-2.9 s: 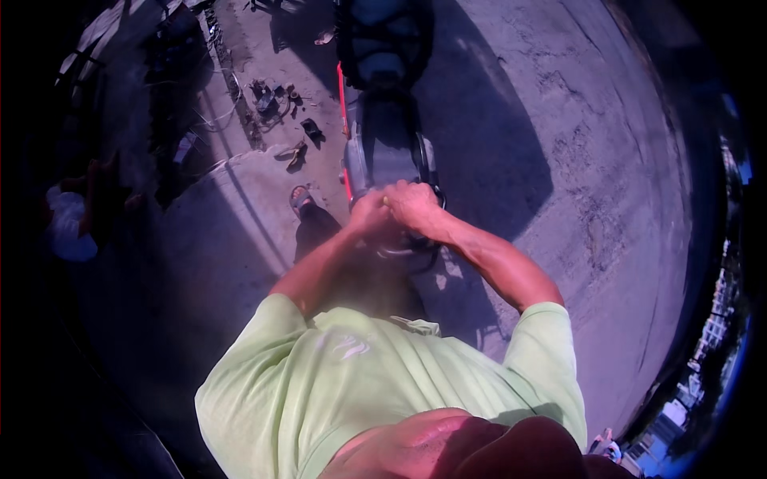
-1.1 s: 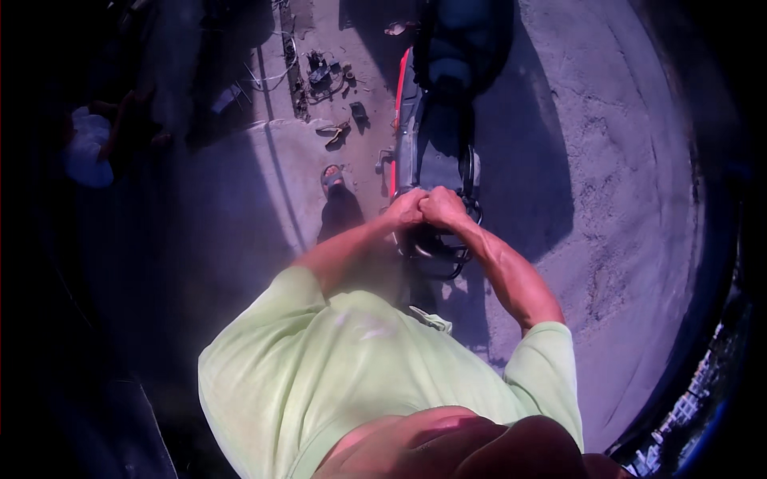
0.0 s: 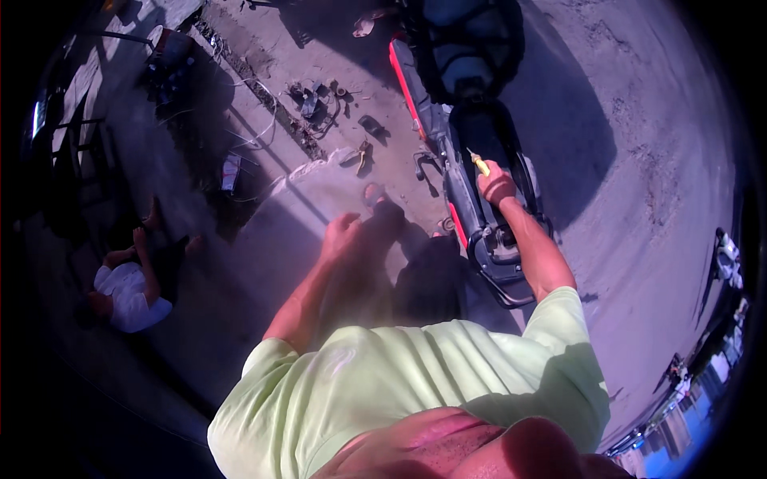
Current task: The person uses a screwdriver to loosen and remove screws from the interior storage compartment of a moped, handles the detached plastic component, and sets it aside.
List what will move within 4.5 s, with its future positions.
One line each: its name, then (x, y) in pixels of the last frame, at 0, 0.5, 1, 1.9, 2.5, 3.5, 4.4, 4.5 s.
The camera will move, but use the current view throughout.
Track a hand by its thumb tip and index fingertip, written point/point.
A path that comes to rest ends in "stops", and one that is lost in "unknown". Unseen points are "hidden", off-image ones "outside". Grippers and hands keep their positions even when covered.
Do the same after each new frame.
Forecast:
yellow-handled screwdriver: (477, 162) (539, 153) (525, 149) stops
dark gray liner panel: (487, 180) (487, 180) (487, 180) (496, 168) (496, 164) (502, 169) (493, 164) (493, 164)
left hand: (358, 222)/(356, 217) (477, 170)/(479, 147) (488, 148)/(481, 122) (485, 130)/(478, 123) (474, 138)/(472, 142) (484, 152)/(481, 155) (473, 133)/(463, 141) (472, 132)/(463, 141)
right hand: (481, 173)/(485, 161) (531, 161)/(539, 166) (522, 162)/(531, 166) stops

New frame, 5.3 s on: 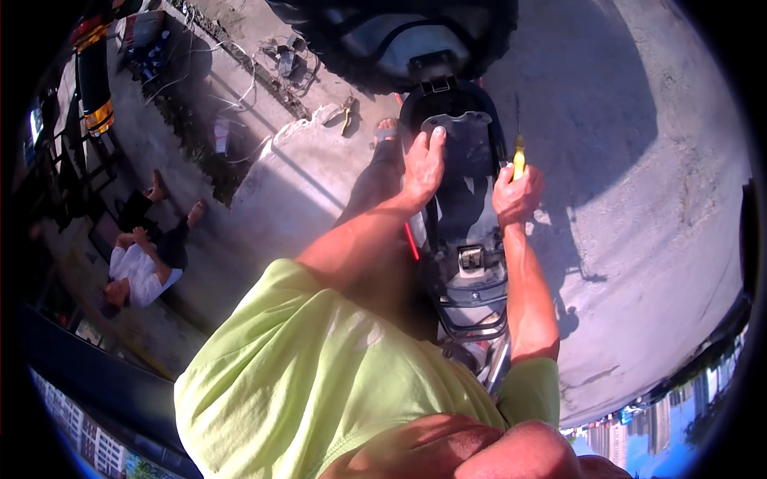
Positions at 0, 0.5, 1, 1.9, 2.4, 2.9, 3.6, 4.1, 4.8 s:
dark gray liner panel: (463, 177) (459, 171) (452, 170) (440, 178) (443, 177) (444, 181) (449, 180) (453, 180) (453, 187)
left hand: (439, 128)/(435, 147) (438, 127)/(422, 130) (436, 122)/(425, 127) (431, 129)/(419, 130) (432, 125)/(421, 126) (432, 131)/(422, 130) (438, 144)/(423, 140) (471, 162)/(466, 140) (462, 171)/(465, 126)

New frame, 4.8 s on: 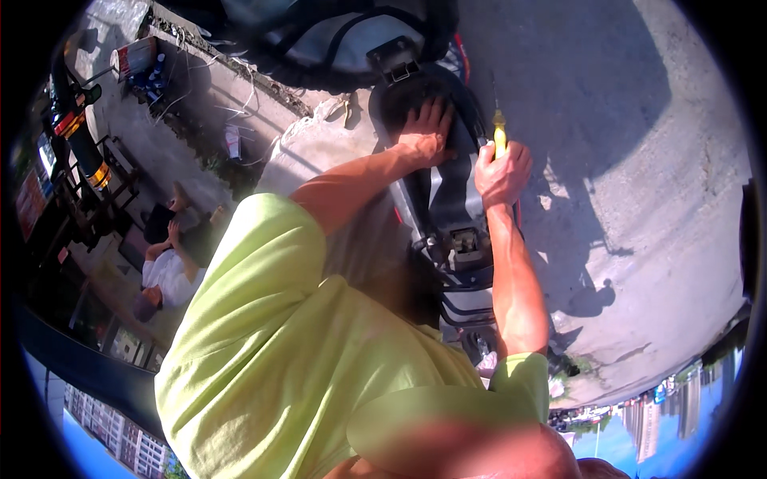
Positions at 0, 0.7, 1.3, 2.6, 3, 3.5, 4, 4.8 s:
yellow-handled screwdriver: (499, 122) (504, 123) (507, 125) (505, 123) (504, 126) (506, 121) (506, 118) (539, 131)
left hand: (452, 153)/(449, 107) (455, 155)/(455, 107) (443, 123)/(447, 96) (454, 130)/(459, 110) (460, 152)/(461, 112) (456, 157)/(461, 118) (407, 175)/(408, 157) (363, 109)/(359, 106)
right hand: (492, 144)/(506, 148) (497, 143)/(510, 149) (498, 144)/(512, 149) (495, 146)/(510, 149) (496, 143)/(510, 148) (497, 142)/(512, 145) (498, 139)/(513, 141) (526, 153)/(535, 156)

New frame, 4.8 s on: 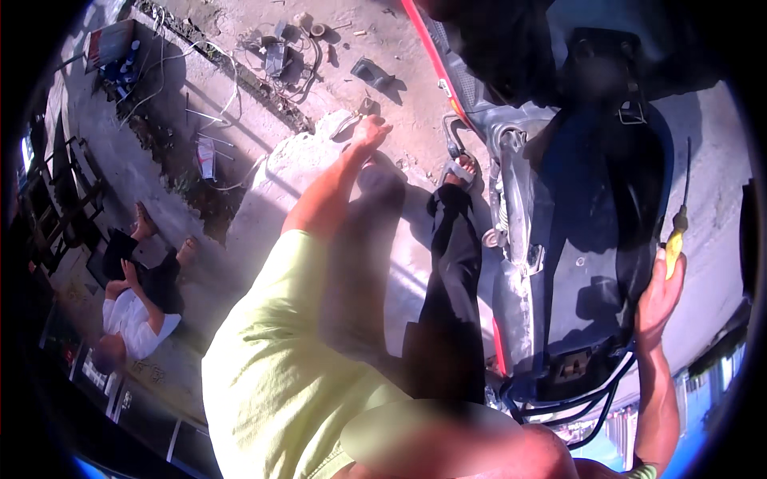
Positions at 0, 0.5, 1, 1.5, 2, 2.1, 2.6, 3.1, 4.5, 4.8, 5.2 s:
yellow-handled screwdriver: (679, 225) (710, 257) hidden hidden hidden hidden (706, 239) (698, 228) (657, 161) (637, 176) (560, 268)
small black plastic cover: (373, 74) (373, 74) (373, 74) (373, 74) (373, 74) (377, 73) (349, 134) (327, 226) (596, 165) stops
left hand: (391, 128)/(383, 123) (367, 102)/(368, 104) (369, 88)/(365, 87) (355, 81)/(352, 79) (368, 83)/(371, 86) (374, 77)/(376, 81) (344, 130)/(349, 132) (327, 227)/(355, 210) (536, 211)/(544, 199) (539, 211)/(545, 201) (555, 264)/(568, 238)
right hand: (665, 253)/(663, 252) (694, 279)/(700, 267) (700, 310)/(710, 301) (699, 311)/(709, 302) (699, 310)/(708, 299) (699, 307)/(709, 296) (695, 258)/(697, 250) (679, 258)/(674, 246) (631, 182)/(631, 192) (627, 198)/(638, 190) (536, 307)/(552, 285)

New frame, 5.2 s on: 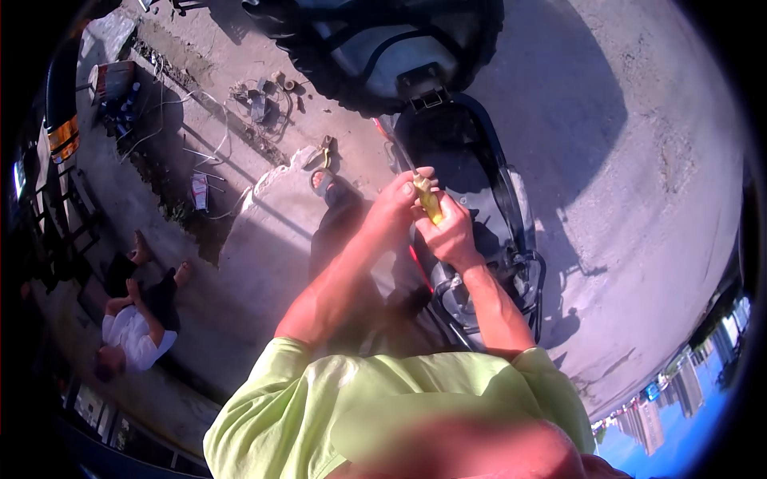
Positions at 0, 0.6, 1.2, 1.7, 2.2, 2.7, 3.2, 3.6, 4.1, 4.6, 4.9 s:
yellow-handled screwdriver: (422, 187) (377, 233) (363, 233) (368, 232) (371, 230) (365, 235) (360, 237) (361, 234) (365, 231) (369, 232) (374, 226)
small black plastic cover: (442, 133) (440, 133) (444, 134) (441, 136) (440, 134) (453, 148) (444, 126) (443, 127) (440, 126) (439, 133) (439, 136)
left hand: (409, 179)/(427, 174) (378, 200)/(377, 208) (366, 210)/(365, 217) (371, 208)/(371, 217) (375, 206)/(373, 217) (369, 211)/(369, 220) (364, 214)/(365, 222) (365, 210)/(365, 222) (369, 208)/(369, 216) (365, 201)/(378, 220) (362, 201)/(389, 196)
right hand: (416, 212)/(422, 199) (446, 124)/(448, 140) (441, 128)/(439, 143) (426, 137)/(433, 147) (419, 140)/(446, 126) (439, 159)/(466, 149) (427, 139)/(456, 135) (425, 140)/(457, 130) (424, 135)/(454, 120) (428, 143)/(456, 133) (416, 208)/(421, 196)

